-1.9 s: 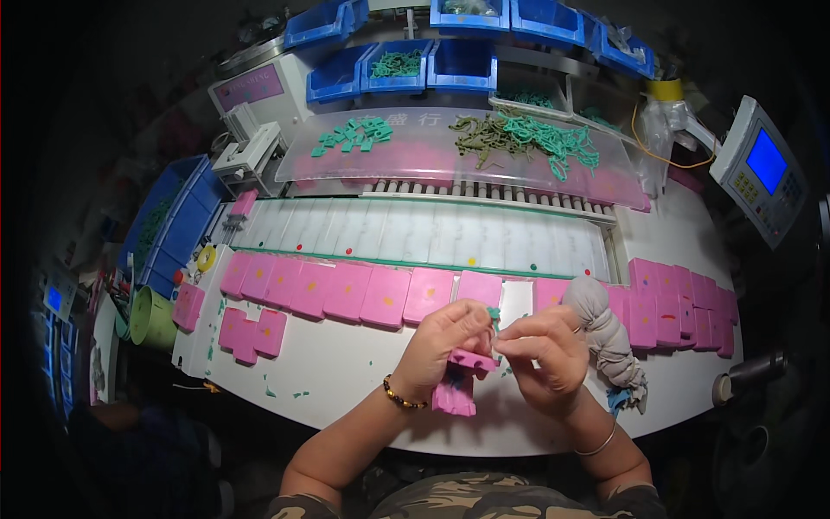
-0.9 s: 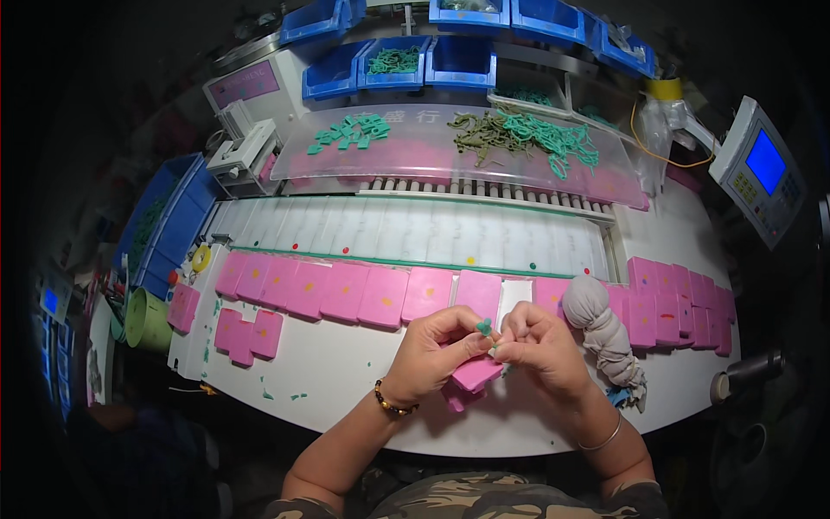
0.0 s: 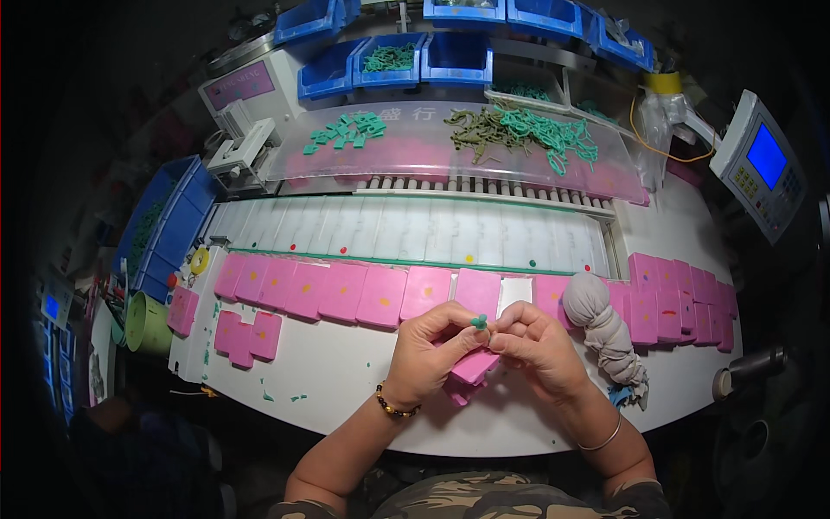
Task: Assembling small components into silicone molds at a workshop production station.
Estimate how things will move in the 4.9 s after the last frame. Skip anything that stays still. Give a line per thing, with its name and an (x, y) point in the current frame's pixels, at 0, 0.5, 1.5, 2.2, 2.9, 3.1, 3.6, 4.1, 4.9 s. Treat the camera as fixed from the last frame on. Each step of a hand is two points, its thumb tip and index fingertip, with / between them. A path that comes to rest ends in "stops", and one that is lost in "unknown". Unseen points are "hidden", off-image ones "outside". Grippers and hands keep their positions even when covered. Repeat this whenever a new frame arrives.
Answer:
pink silicone mold: (471, 374) (465, 376) (475, 371) (463, 371) (448, 377) (456, 377) (461, 355) (489, 359) (483, 362)
gray cloth powder bag: (602, 327) (602, 327) (602, 327) (602, 327) (602, 327) (602, 327) (588, 316) (574, 345) (539, 355)
left hand: (480, 330)/(483, 328) (478, 325)/(482, 329) (483, 334)/(483, 332) (471, 321)/(478, 318) (470, 319)/(481, 313) (468, 313)/(479, 311) (458, 281)/(478, 291) (458, 296)/(472, 290) (443, 297)/(442, 292)
right hand: (494, 339)/(498, 327) (492, 347)/(509, 326) (497, 340)/(500, 320) (495, 327)/(484, 332) (578, 79)/(578, 77) (594, 179)/(600, 147) (593, 340)/(592, 282) (562, 379)/(531, 349) (542, 386)/(503, 359)

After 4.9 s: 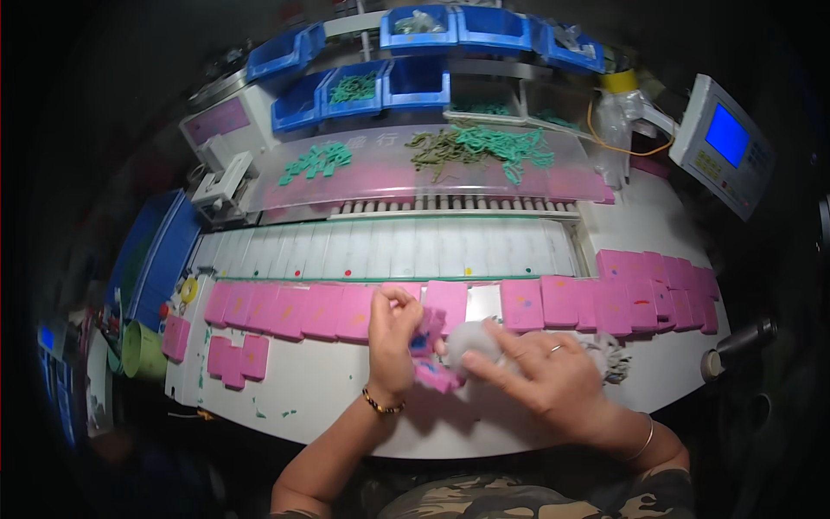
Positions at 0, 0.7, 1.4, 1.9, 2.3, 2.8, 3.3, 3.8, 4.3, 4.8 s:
pink silicone mold: (431, 350) (464, 336) (445, 318) (308, 240) (257, 240) stops
pink silicone mold: (254, 357) (254, 357) (254, 357) (254, 357) (291, 364) (350, 371) (436, 348) (462, 330) (425, 365) (405, 348)
gray cloth powder bag: (506, 353) (569, 329) stops
small green wax piece: hidden hidden hidden hidden hidden hidden (440, 363) (433, 358) (427, 354) (443, 345)
left hand: (414, 307)/(413, 303) (458, 333)/(455, 319) (457, 348)/(427, 324) (332, 250)/(315, 242) (272, 317)/(249, 315) (367, 395)/(342, 373) (438, 386)/(419, 343) (474, 369)/(424, 322) (422, 304)/(439, 319) (368, 291)/(403, 306)
right hand: (515, 383)/(473, 359) (475, 353)/(475, 324) (465, 320)/(473, 298) (461, 326)/(462, 291) (464, 330)/(462, 300) (434, 370)/(432, 333) (457, 367)/(441, 326) (480, 323)/(466, 290) (439, 374)/(430, 318) (463, 346)/(468, 334)

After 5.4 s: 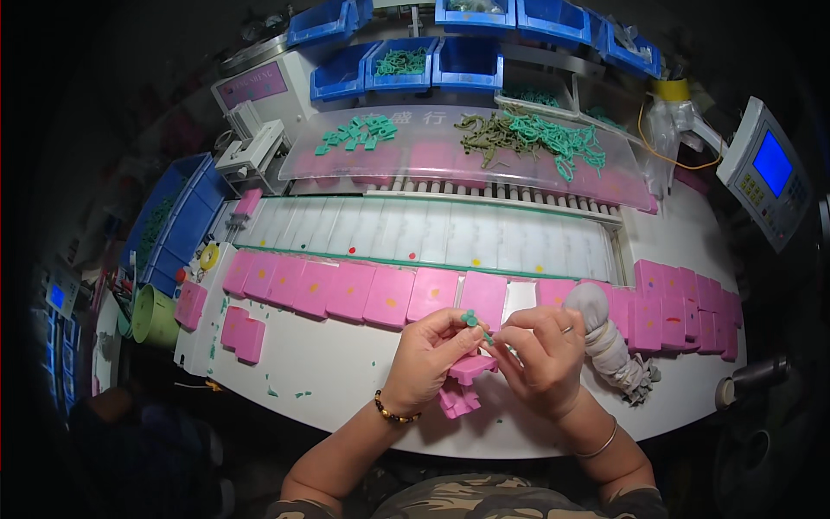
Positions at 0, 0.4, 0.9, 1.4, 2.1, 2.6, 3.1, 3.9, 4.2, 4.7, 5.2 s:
pink silicone mold: (464, 383) (465, 384) (466, 375) (450, 387) (451, 355) (499, 384) (429, 299) (556, 336) (485, 342) (359, 212) (241, 213)
gray cloth powder bag: (604, 339) (604, 339) (604, 339) (604, 339) (593, 328) (562, 359) (595, 330) (552, 377) (552, 377) (545, 369) (596, 305)
small green wax piece: (471, 320) (477, 328) (477, 321) (567, 82) hidden hidden hidden hidden hidden hidden hidden
left hand: (475, 332)/(483, 328) (478, 340)/(484, 337) (479, 332)/(483, 322) (479, 340)/(488, 334) (438, 281)/(475, 294) (439, 302)/(466, 289) (364, 251)/(395, 258) (492, 344)/(469, 304) (488, 351)/(469, 323) (374, 217)/(358, 210) (270, 309)/(244, 301)
right hand: (500, 344)/(504, 337) (489, 357)/(497, 345) (492, 336)/(489, 338) (576, 109)/(582, 105) (580, 356)/(592, 281) (513, 378)/(490, 332) (557, 333)/(554, 286) (506, 356)/(522, 328) (488, 345)/(498, 321) (539, 399)/(542, 332) (591, 328)/(605, 272)

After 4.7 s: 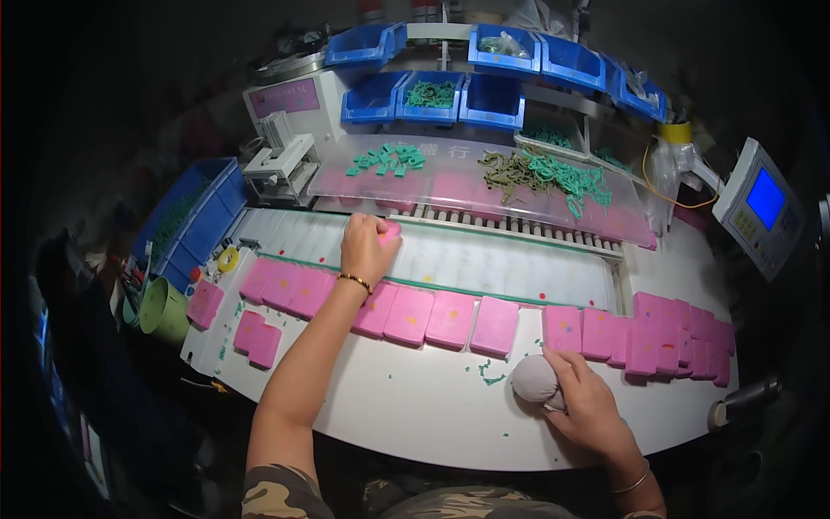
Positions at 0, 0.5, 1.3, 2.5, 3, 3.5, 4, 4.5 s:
pink silicone mold: (388, 234) (280, 220) stops
pink silicone mold: (265, 345) (269, 334) (483, 366) (481, 384) (479, 399) (478, 397) (478, 392) (474, 397)
gray cloth powder bag: (551, 387) (598, 330) (606, 351) stops
small green wax piece: hidden hidden hidden (481, 359) (502, 337) (487, 341) (488, 340) (498, 349)
left hand: (396, 240)/(380, 232) (288, 317)/(263, 306) (494, 395)/(498, 318) (475, 315)/(482, 342) (490, 338)/(504, 344) (493, 352)/(498, 348) (496, 353)/(497, 349) (496, 363)/(500, 339)
right hand: (543, 416)/(549, 354) (592, 353)/(607, 301) (478, 400)/(491, 350) (495, 365)/(501, 353) (524, 346)/(531, 339) (513, 367)/(511, 357) (524, 349)/(525, 378) (517, 352)/(521, 369)

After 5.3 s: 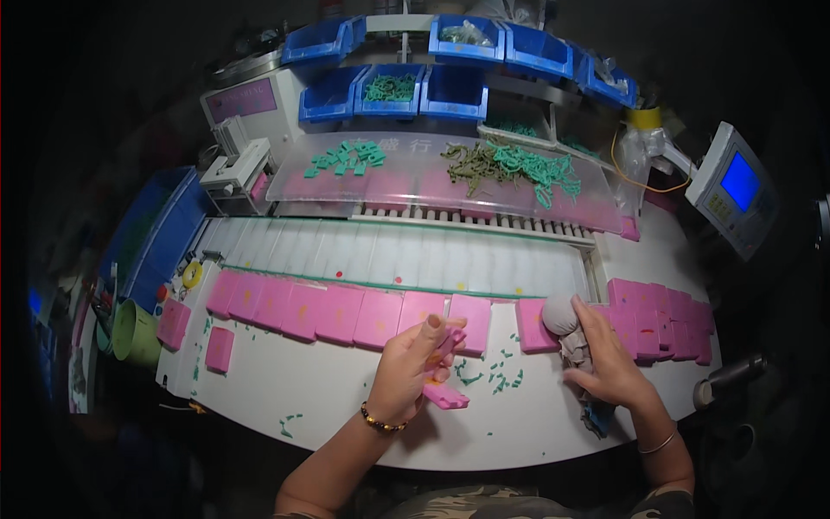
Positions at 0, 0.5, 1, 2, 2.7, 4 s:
pink silicone mold: (445, 370) (483, 380) (440, 344) (458, 324) (230, 232) (230, 232)
pink silicone mold: (219, 349) (219, 349) (219, 349) (219, 349) (219, 349) (474, 346)
gray cloth powder bag: (573, 337) (520, 379) (537, 352) (588, 352) stops
left hand: (432, 314)/(458, 324) (443, 311)/(476, 306) (413, 303)/(422, 298) (451, 348)/(444, 311) (270, 306)/(237, 287) (478, 373)/(460, 288)
right hand: (570, 366)/(574, 306) (525, 398)/(490, 372) (547, 381)/(515, 355) (496, 347)/(504, 300) (497, 356)/(507, 313) (486, 376)/(494, 325)

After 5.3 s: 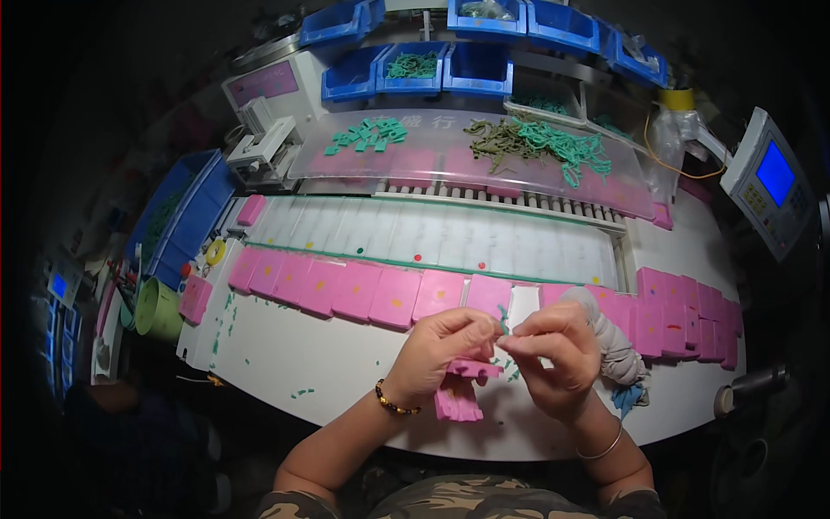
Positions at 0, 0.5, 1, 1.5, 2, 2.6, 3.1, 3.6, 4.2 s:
pink silicone mold: (463, 388) (463, 387) (476, 369) (460, 377) (458, 368) (455, 337) (478, 318) (434, 298) (480, 355)
gray cloth powder bag: (606, 340) (606, 340) (606, 340) (606, 340) (606, 340) (593, 308) (517, 361) (586, 318) (600, 348)
small green wax piece: (502, 319) (487, 320) (483, 318) (514, 328) hidden hidden hidden hidden hidden
left hand: (481, 317)/(491, 334) (485, 333)/(493, 338) (487, 329)/(488, 322) (487, 337)/(492, 324) (472, 318)/(478, 320) (444, 285)/(460, 294) (450, 287)/(460, 280) (418, 256)/(437, 270) (468, 376)/(467, 341)
right hand: (513, 345)/(514, 341) (500, 358)/(496, 355) (500, 333)/(498, 335) (534, 336)/(539, 332) (616, 195)/(623, 168) (601, 334)/(597, 282) (524, 380)/(479, 355) (591, 341)/(582, 296) (497, 370)/(497, 338)

